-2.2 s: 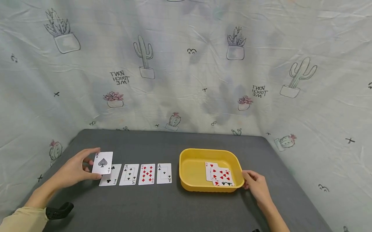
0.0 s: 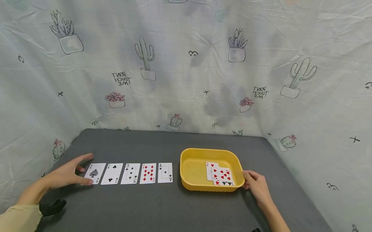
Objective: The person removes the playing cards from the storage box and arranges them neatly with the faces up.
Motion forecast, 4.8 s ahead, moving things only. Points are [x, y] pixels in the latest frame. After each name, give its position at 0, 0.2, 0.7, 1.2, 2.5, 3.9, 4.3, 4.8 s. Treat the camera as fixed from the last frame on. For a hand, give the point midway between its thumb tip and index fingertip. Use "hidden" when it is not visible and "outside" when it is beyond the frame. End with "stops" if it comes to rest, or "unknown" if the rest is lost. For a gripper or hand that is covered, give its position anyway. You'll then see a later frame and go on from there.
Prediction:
left hand: [89, 167] [99, 158] [171, 158] [210, 161] [213, 172] [217, 176] stops

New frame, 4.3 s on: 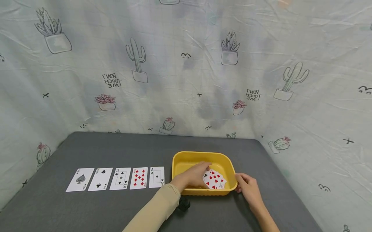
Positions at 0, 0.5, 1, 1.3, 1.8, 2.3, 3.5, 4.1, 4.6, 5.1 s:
seven of hearts card: [214, 180] [214, 181] [216, 178] [216, 178] [217, 178] [217, 179] [213, 168] [164, 176] [94, 166] [65, 172]
left hand: [211, 178] [210, 179] [211, 177] [211, 175] [211, 175] [212, 177] [208, 169] [157, 177] [84, 171] [52, 175]

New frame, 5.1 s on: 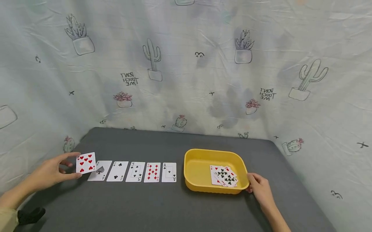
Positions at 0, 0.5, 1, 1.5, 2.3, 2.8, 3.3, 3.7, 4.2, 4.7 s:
seven of hearts card: [86, 163] [81, 169] stops
ten of clubs card: [226, 177] [226, 177] [226, 177] [226, 177] [226, 177] [226, 177] [225, 174] [220, 172] stops
left hand: [76, 166] [72, 171] [75, 168] [73, 168] [133, 164] [209, 169] [219, 177] [217, 175] stops

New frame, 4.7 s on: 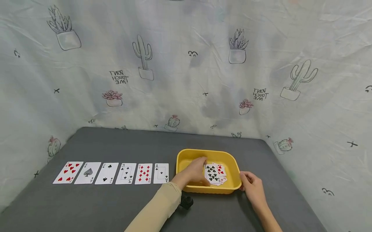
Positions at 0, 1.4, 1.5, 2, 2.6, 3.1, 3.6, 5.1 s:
ten of clubs card: [212, 173] [211, 171] [211, 171] [211, 171] [205, 166] [155, 188] [149, 201] [146, 206]
left hand: [208, 172] [208, 170] [208, 171] [208, 171] [201, 165] [154, 185] [149, 200] [150, 201]

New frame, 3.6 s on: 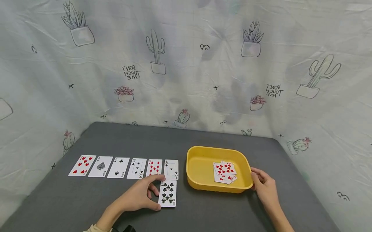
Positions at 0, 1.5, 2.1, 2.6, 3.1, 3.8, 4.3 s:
left hand: [161, 194] [163, 195] [158, 165] [216, 165] [222, 168] [221, 173] [221, 174]

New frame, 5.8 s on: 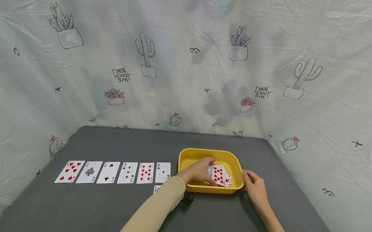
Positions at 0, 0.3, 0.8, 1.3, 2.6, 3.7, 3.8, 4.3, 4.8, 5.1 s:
ten of hearts card: [219, 175] [219, 173] [182, 169] [141, 186] [141, 198] stops
left hand: [215, 173] [216, 171] [178, 166] [136, 185] [136, 195] [137, 196] [139, 193] [192, 167] [214, 170] [216, 174]

